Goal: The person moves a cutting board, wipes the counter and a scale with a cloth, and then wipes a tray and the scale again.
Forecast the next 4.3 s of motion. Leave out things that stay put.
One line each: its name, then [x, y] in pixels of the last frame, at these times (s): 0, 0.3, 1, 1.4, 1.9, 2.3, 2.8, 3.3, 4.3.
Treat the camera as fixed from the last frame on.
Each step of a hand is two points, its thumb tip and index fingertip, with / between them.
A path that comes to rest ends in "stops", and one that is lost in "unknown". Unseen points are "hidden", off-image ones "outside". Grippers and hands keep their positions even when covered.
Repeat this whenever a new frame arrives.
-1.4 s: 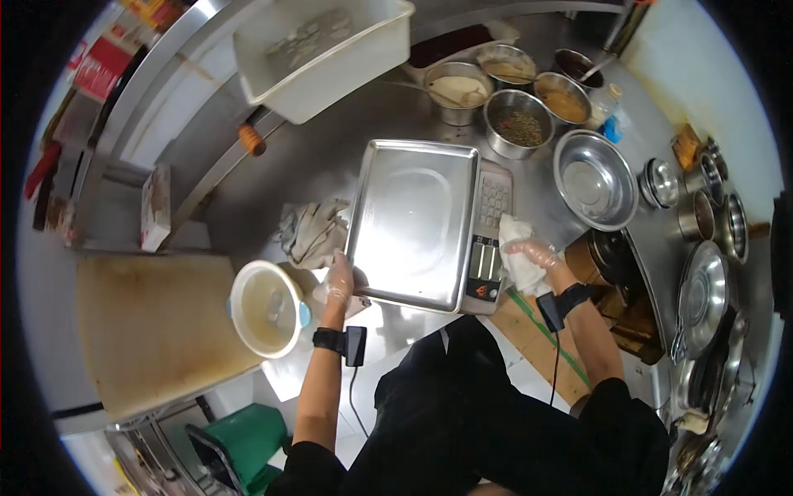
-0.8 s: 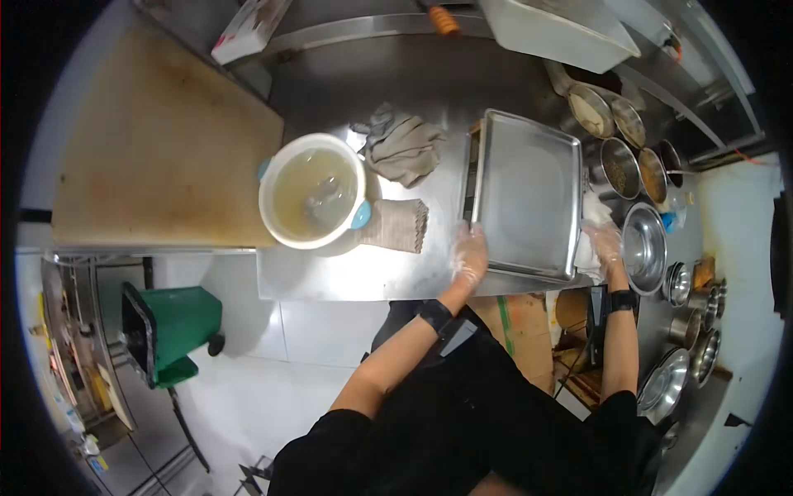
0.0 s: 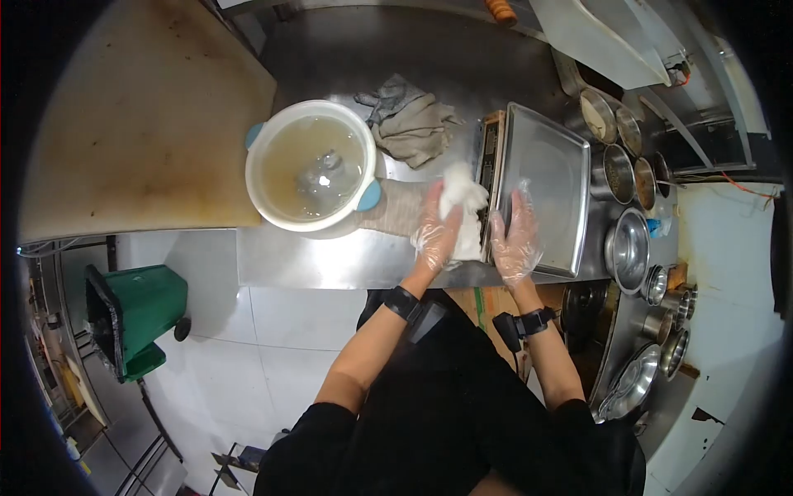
digital scale with steel tray: [540, 190] [538, 186] [540, 181] [533, 200] [535, 209] [535, 209] [537, 211] [544, 213] [546, 219]
white cloth: [463, 205] [481, 181] [492, 145] [471, 216] [469, 131] [494, 232] [492, 193] [479, 139] [461, 269]
left hand: [462, 209]/[448, 185] [481, 194]/[485, 170] [486, 166]/[491, 146] [462, 228]/[458, 200] [471, 151]/[470, 125] [481, 245]/[498, 224] [482, 215]/[494, 192] [473, 155]/[480, 134] [469, 250]/[469, 244]
right hand: [497, 214]/[517, 191] [491, 218]/[504, 191] [496, 223]/[504, 186] [512, 261]/[510, 221] [519, 261]/[520, 226] [518, 258]/[518, 225] [517, 259]/[519, 226] [518, 259]/[520, 227] [587, 247]/[605, 232]

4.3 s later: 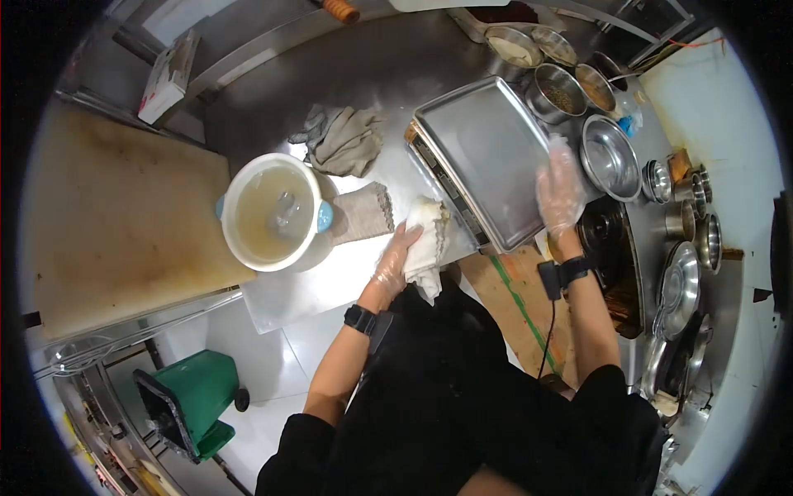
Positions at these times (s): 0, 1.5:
white cloth: [426, 246] [410, 227]
left hand: [422, 225]/[426, 220] [414, 219]/[405, 213]
right hand: [540, 170]/[552, 147] [535, 197]/[531, 206]

